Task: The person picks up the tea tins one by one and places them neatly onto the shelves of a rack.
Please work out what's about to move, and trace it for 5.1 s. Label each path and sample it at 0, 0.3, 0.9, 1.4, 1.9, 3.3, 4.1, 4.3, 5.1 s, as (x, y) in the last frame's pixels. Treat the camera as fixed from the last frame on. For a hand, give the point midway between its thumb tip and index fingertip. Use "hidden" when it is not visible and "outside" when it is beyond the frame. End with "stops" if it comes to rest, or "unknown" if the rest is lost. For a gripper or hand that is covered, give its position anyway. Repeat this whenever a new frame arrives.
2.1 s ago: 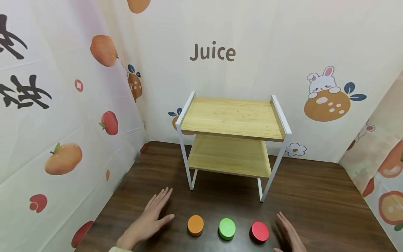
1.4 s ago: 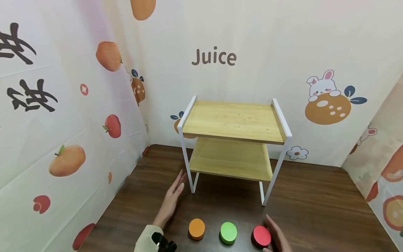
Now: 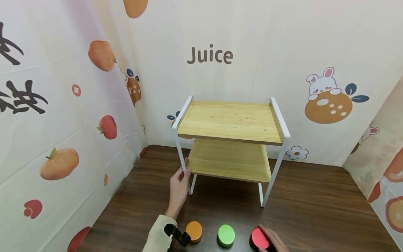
red round tea tin: (259, 239) (259, 239) (259, 239) (259, 239) (259, 241) (253, 225) (242, 200) (238, 195) (224, 174)
right hand: (258, 239) (257, 240) (256, 240) (256, 241) (256, 241) (251, 225) (240, 202) (237, 197) (223, 175)

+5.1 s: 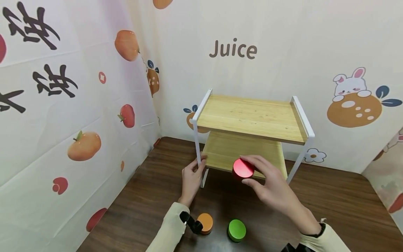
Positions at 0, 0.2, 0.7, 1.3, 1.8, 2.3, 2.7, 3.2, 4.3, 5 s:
red round tea tin: (243, 169) (239, 163) (228, 145) (213, 117) (212, 114) stops
right hand: (242, 170) (238, 163) (226, 145) (211, 116) (210, 112) (210, 114) (210, 113) (209, 113) (242, 180) (247, 214)

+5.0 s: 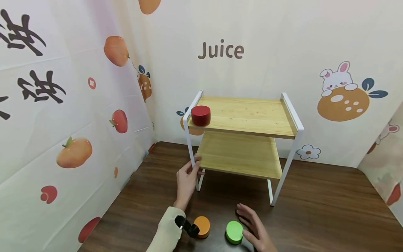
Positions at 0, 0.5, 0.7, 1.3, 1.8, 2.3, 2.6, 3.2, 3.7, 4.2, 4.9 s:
right hand: (242, 215) (239, 220) (238, 220) (237, 223) (236, 222) (236, 223) (235, 225) (233, 228) stops

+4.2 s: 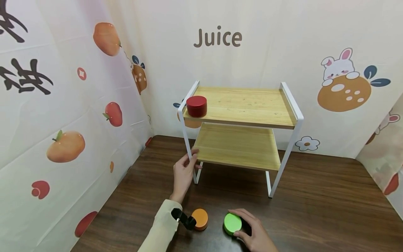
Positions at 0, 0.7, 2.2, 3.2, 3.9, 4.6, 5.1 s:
green round tea tin: (232, 224) (233, 224) (236, 163) (240, 118) (240, 107) stops
right hand: (230, 222) (231, 224) (234, 162) (237, 114) (239, 101) (238, 101) (244, 95)

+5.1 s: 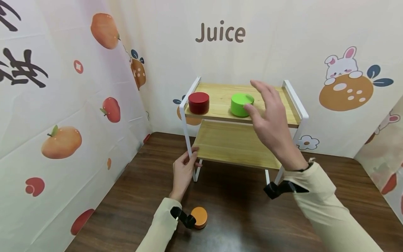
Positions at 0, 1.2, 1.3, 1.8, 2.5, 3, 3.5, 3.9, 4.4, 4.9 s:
orange round tea tin: (198, 217) (198, 217) (198, 217) (198, 217) (200, 218) (200, 220) (202, 219) (207, 214) (225, 186) (242, 158)
right hand: (248, 92) (202, 208) (200, 210) (197, 214) (197, 215) (196, 219) (197, 219) (204, 212) (222, 187) (241, 157)

